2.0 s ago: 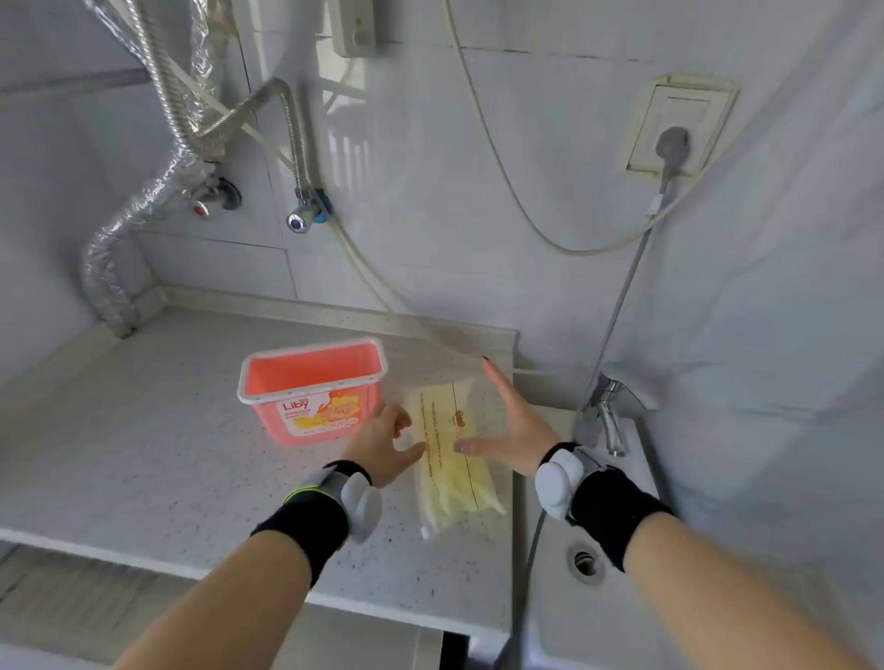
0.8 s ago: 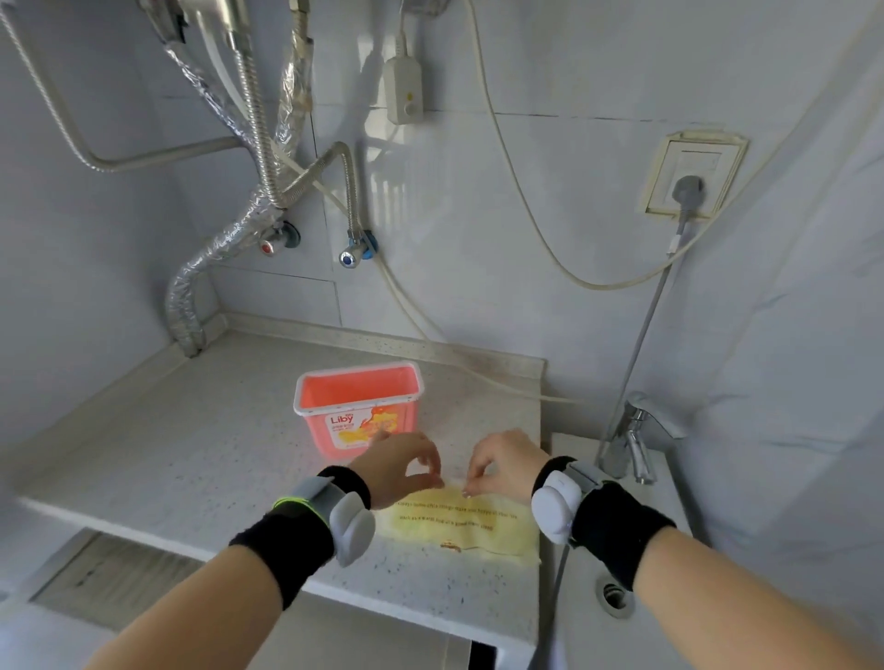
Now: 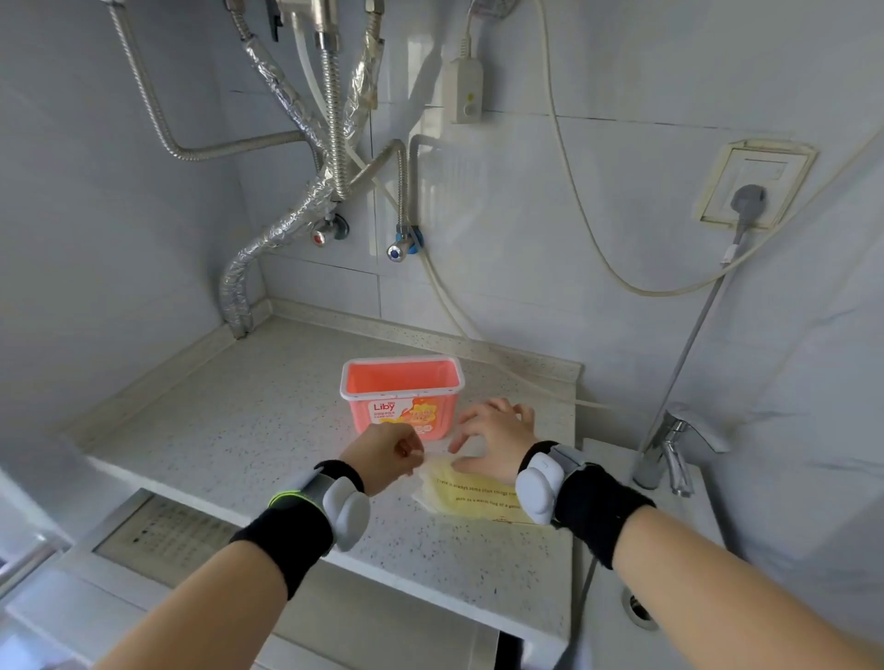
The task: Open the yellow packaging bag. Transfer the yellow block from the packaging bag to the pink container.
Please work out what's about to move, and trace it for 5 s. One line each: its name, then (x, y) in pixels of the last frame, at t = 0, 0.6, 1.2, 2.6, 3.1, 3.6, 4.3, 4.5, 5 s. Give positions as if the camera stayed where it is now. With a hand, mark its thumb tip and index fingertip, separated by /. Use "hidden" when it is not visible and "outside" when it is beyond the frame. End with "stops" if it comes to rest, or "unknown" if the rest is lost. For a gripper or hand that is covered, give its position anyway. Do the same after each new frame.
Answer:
translucent yellow packaging bag: (472, 492) (475, 494) (500, 489) (467, 455) stops
pink plastic container: (402, 397) (402, 397) (402, 397) (455, 412) (474, 407) stops
yellow block: hidden hidden hidden (495, 442) (508, 437) (491, 366) hidden hidden hidden
left hand: (418, 454)/(417, 455) (410, 452)/(405, 431) (418, 442)/(434, 441) (422, 408)/(419, 383) (454, 443)/(436, 394) stops
right hand: (447, 461)/(450, 451) (475, 456)/(484, 457) (560, 446)/(559, 445) (491, 459)/(487, 441) (504, 453)/(499, 435) (484, 375)/(486, 371) (496, 497)/(480, 468) (507, 502)/(474, 469) (506, 457)/(500, 458)

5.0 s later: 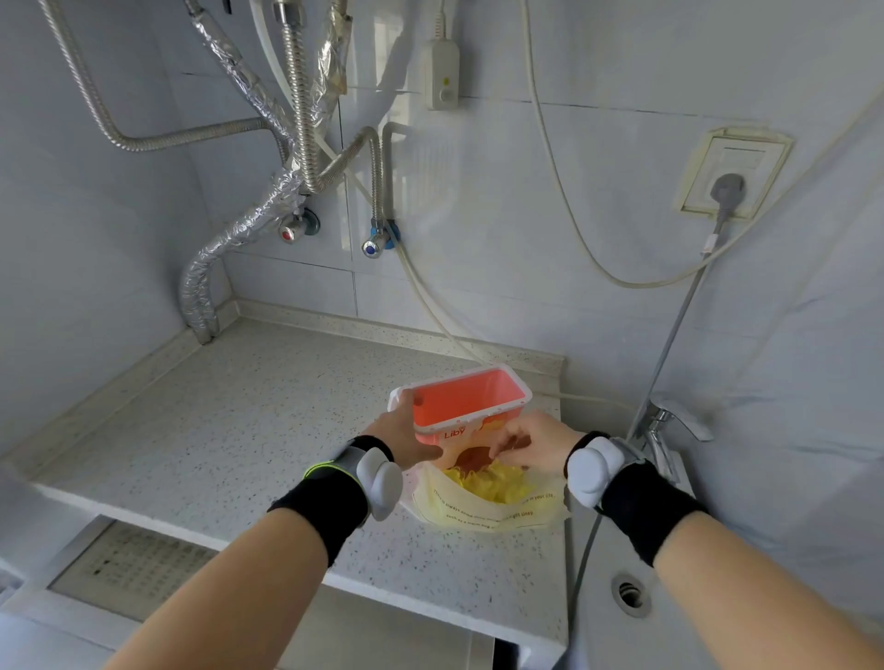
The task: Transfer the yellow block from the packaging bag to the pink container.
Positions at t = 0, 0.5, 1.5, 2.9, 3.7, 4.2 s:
right hand: (497, 460)/(491, 461) (470, 360)/(470, 360) (457, 484)/(448, 476) (493, 486)/(482, 481) (468, 376)/(473, 365) (469, 474)/(462, 459)

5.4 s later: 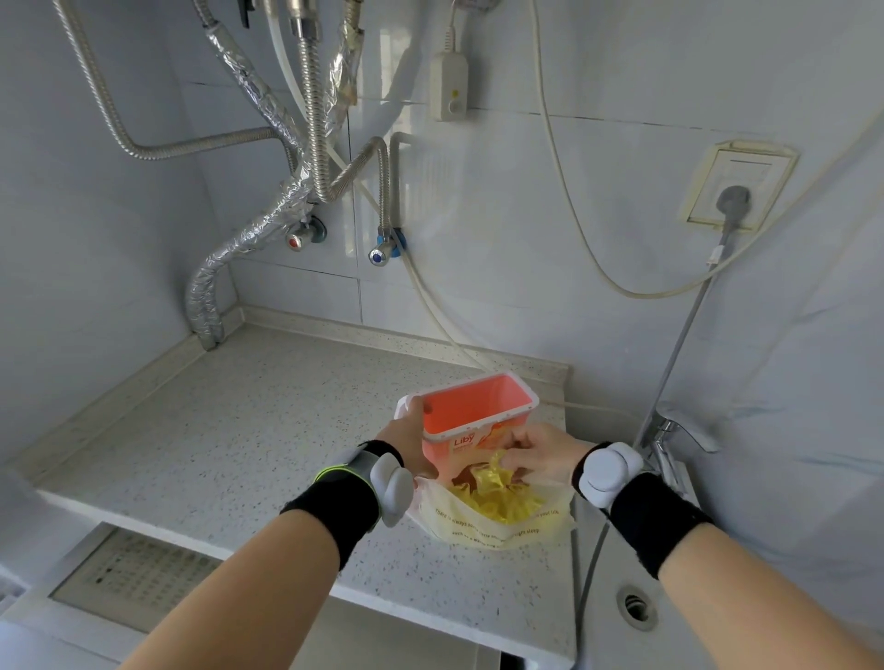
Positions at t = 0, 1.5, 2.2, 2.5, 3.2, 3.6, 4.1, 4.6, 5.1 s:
yellow block: hidden hidden hidden hidden hidden hidden (496, 475) (466, 387) hidden
right hand: (497, 466)/(495, 460) (478, 518)/(458, 493) (483, 503)/(466, 500) (486, 441)/(480, 429) (479, 472)/(472, 466) (490, 513)/(482, 501) (499, 466)/(496, 463) (460, 378)/(465, 380) (490, 413)/(492, 430)

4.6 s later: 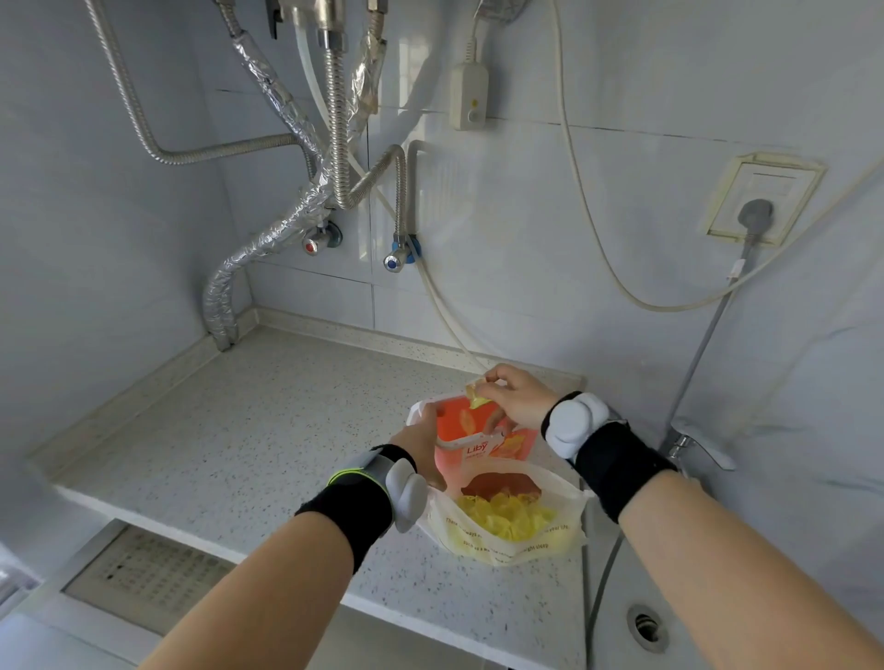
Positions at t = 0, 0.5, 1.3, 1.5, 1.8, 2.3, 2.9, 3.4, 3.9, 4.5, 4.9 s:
bunch of yellow blocks: hidden hidden (505, 491) (499, 440) (483, 412) (493, 408) hidden hidden hidden hidden hidden
left hand: (442, 482)/(439, 411) (449, 473)/(441, 411) (451, 474)/(439, 408) (447, 478)/(440, 408) (445, 472)/(435, 409) (442, 473)/(442, 410) (442, 481)/(443, 409) (450, 468)/(442, 408) (446, 471)/(442, 409) (444, 478)/(442, 406) (447, 461)/(438, 406)
right hand: (472, 387)/(477, 388) (502, 423)/(503, 440) (515, 485)/(505, 477) (509, 438)/(501, 422) (489, 406)/(484, 393) (489, 399)/(501, 395) (495, 491)/(485, 485) (485, 510)/(480, 506) (502, 442)/(497, 433) (508, 467)/(502, 469) (504, 516)/(497, 515)

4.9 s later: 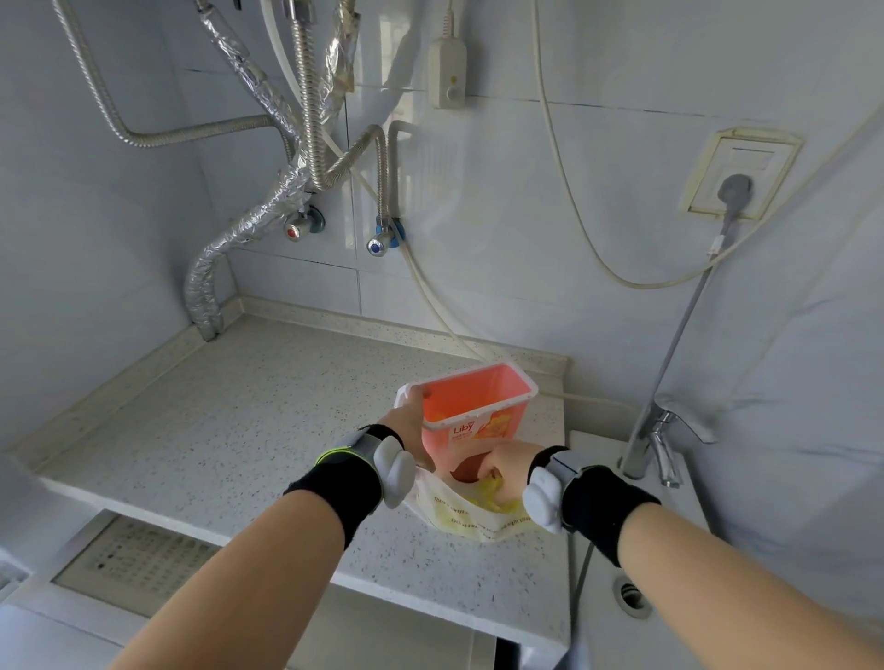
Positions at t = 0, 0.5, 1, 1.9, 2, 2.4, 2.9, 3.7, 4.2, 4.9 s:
translucent yellow packaging bag: (470, 504) (470, 504) (470, 504) (551, 523) (550, 523) (553, 501) (556, 490) (563, 466) (557, 471) (576, 488)
bunch of yellow blocks: (490, 483) (496, 463) hidden hidden hidden hidden hidden hidden hidden hidden
bunch of yellow blocks: hidden hidden hidden hidden hidden (519, 473) (511, 464) (474, 371) (469, 382) hidden
left hand: (434, 442)/(424, 389) (431, 438)/(424, 388) (435, 460)/(433, 391) (526, 505)/(534, 453) (523, 500)/(531, 459) (513, 478)/(519, 465) (501, 464)/(510, 451) (471, 366)/(475, 355) (477, 368)/(467, 357) (537, 502)/(547, 457)
right hand: (491, 493)/(485, 493) (492, 461)/(482, 445) (488, 381)/(485, 368) (518, 418)/(521, 415) (516, 418)/(520, 415) (552, 413)/(559, 411) (561, 432)/(565, 426) (555, 428)/(560, 421) (549, 426)/(552, 422) (545, 419)/(551, 416)

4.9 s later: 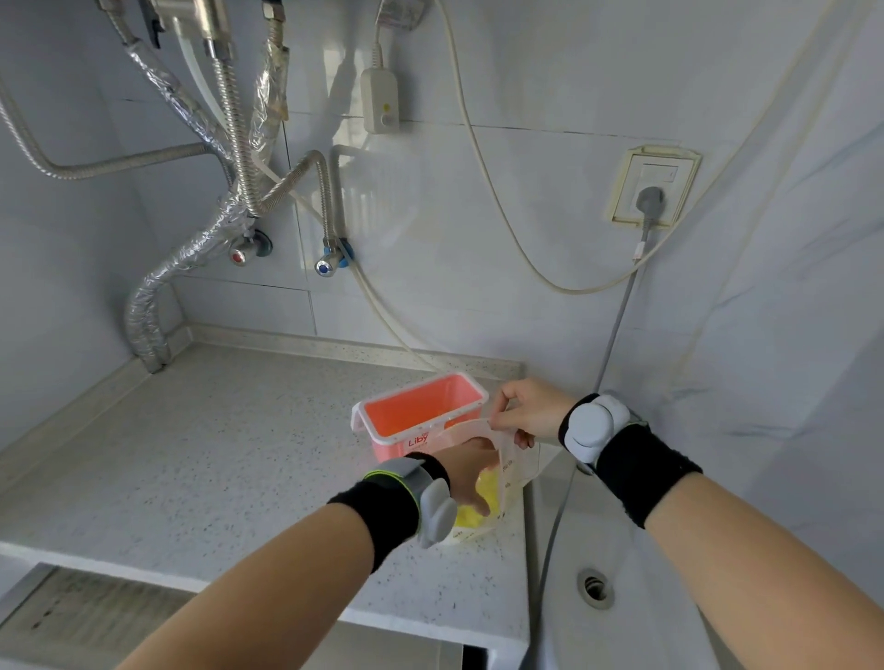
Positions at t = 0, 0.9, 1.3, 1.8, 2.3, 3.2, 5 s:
translucent yellow packaging bag: (490, 483) (480, 494) (469, 489) (472, 491) (471, 488) (494, 487) (478, 484)
bunch of yellow blocks: hidden (486, 473) (475, 424) (404, 399) (446, 390) hidden hidden
left hand: (492, 505)/(500, 461) (473, 474)/(481, 472) (463, 418)/(468, 414) (396, 401)/(402, 398) (416, 390)/(441, 391) (489, 511)/(489, 490) (458, 498)/(457, 495)
right hand: (492, 424)/(497, 421) (515, 437)/(520, 434) (514, 438)/(517, 435) (519, 441)/(521, 437) (516, 442)/(518, 437) (508, 442)/(515, 438) (501, 434)/(508, 433)

